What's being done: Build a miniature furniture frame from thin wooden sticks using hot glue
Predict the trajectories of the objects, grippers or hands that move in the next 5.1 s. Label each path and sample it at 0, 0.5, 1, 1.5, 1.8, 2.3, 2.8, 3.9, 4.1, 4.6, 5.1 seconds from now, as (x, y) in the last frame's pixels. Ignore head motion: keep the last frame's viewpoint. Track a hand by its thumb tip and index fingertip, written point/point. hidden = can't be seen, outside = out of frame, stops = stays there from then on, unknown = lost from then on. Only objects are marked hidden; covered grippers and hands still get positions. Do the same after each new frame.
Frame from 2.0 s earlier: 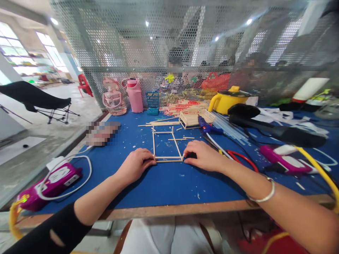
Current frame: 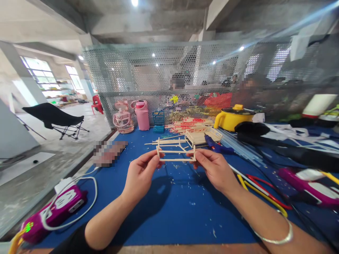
rectangular wooden stick frame: (175, 150) (175, 151) (174, 153) (170, 152) (170, 155) (169, 152) (171, 150) (159, 172) stops
short thin wooden stick: hidden hidden hidden hidden hidden hidden hidden (184, 160) (184, 159) (187, 157) (188, 150)
left hand: (162, 155)/(163, 153) (164, 159)/(165, 159) (164, 161)/(166, 163) (159, 160)/(160, 159) (158, 159)/(160, 156) (158, 156)/(159, 154) (156, 157)/(155, 152) (133, 145)/(134, 143) (136, 148)/(138, 147) (133, 148)/(130, 138) (146, 163)/(146, 165)
right hand: (194, 152)/(189, 158) (192, 153)/(187, 156) (192, 153)/(186, 155) (187, 159)/(181, 163) (185, 159)/(184, 169) (185, 157)/(183, 164) (185, 161)/(189, 151) (193, 161)/(189, 158) (191, 160)/(191, 162) (196, 155)/(196, 151) (194, 154)/(196, 154)

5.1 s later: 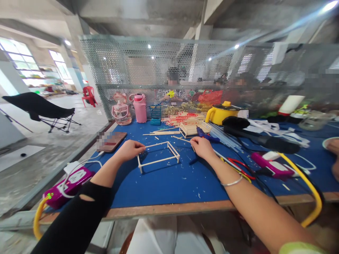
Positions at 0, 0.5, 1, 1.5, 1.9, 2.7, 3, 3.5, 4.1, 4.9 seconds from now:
rectangular wooden stick frame: (158, 156) (160, 153) (165, 155) (164, 156) stops
short thin wooden stick: (182, 139) (181, 153) (181, 151) (175, 152) stops
left hand: (146, 149)/(146, 151) (148, 152)/(147, 152) (155, 151)/(153, 147) (157, 146)/(158, 141) (160, 145)/(159, 146) (157, 147)/(157, 145) (158, 145)/(156, 146) (157, 146)/(157, 146) (157, 146)/(157, 146) (151, 135)/(149, 135)
right hand: (187, 142)/(189, 142) (190, 146)/(186, 143) (188, 150)/(188, 151) (186, 142)/(186, 139) (178, 149)/(179, 146) (181, 145)/(182, 142) (178, 145)/(178, 142) (176, 145)/(177, 142) (176, 145)/(177, 142) (191, 132)/(187, 136)

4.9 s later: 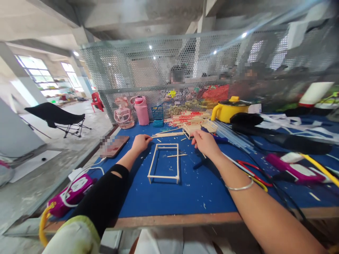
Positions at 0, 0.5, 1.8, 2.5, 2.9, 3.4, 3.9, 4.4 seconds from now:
long thin wooden stick: hidden hidden hidden (165, 136) (168, 127) (181, 198) (172, 182) (172, 181)
long thin wooden stick: hidden (167, 132) (170, 129) hidden hidden (153, 138) stops
left hand: (153, 138)/(151, 138) (153, 137)/(152, 133) (163, 132)/(162, 129) (159, 137)/(159, 135) (159, 133)/(160, 132) (140, 174)/(141, 161) (151, 181)/(150, 164) (150, 180)/(148, 161)
right hand: (194, 133)/(190, 137) (186, 146)/(186, 144) (192, 141)/(191, 142) (191, 144)/(190, 146) (187, 135)/(189, 120) (205, 194)/(202, 197) (194, 184)/(191, 186) (193, 181)/(191, 184)

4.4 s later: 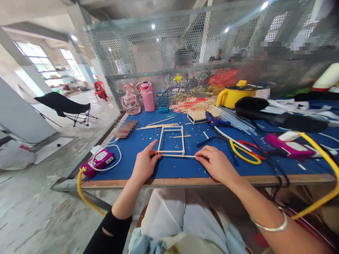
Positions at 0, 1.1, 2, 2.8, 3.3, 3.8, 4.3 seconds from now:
left hand: (160, 154)/(158, 140) (165, 156)/(164, 142) (166, 156)/(168, 148) (166, 157)/(168, 147) (165, 156)/(168, 148) (165, 156)/(167, 148) (166, 158)/(164, 141)
right hand: (197, 156)/(195, 158) (194, 156)/(193, 157) (188, 156)/(187, 155) (188, 154)/(190, 155) (188, 153)/(191, 152) (187, 154)/(187, 154) (187, 153)/(187, 154)

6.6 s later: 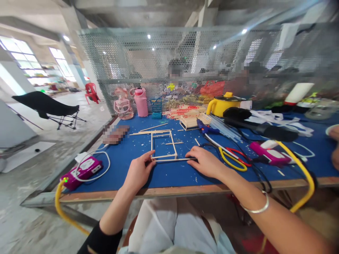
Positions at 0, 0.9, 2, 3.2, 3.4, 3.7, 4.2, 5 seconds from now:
rectangular wooden stick frame: (163, 145) (162, 146) (166, 151) (164, 147) (166, 147) (166, 147) (164, 148) (163, 149)
long thin wooden stick: (174, 160) (176, 162) (197, 170) (174, 154) (184, 144) (186, 129) (168, 150) (167, 159)
left hand: (154, 161)/(156, 151) (154, 162)/(155, 153) (146, 152)/(150, 142) (148, 156)/(145, 146) (147, 154)/(144, 145) (146, 154)/(141, 144) (144, 155)/(142, 145) (146, 162)/(147, 151)
right hand: (188, 161)/(185, 159) (200, 159)/(194, 156) (218, 174)/(219, 179) (203, 163)/(197, 160) (204, 152)/(200, 153) (199, 141)/(196, 140) (193, 149)/(189, 148) (189, 156)/(187, 157)

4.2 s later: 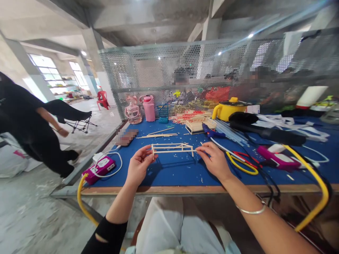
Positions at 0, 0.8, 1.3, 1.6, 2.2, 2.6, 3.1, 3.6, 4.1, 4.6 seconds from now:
long thin wooden stick: (175, 151) (174, 160) (175, 164) (175, 162) (176, 163) (177, 160) stops
left hand: (154, 154)/(151, 146) (155, 162)/(156, 152) (156, 166)/(155, 153) (158, 167)/(155, 153) (156, 163)/(153, 151) (158, 161)/(157, 149) stops
right hand: (198, 151)/(195, 150) (195, 158)/(193, 158) (194, 159)/(191, 160) (195, 159)/(193, 161) (197, 161)/(199, 163) (195, 164)/(192, 156) (192, 160)/(191, 160) (192, 157)/(192, 159) (193, 158)/(193, 159) (192, 158)/(189, 157)

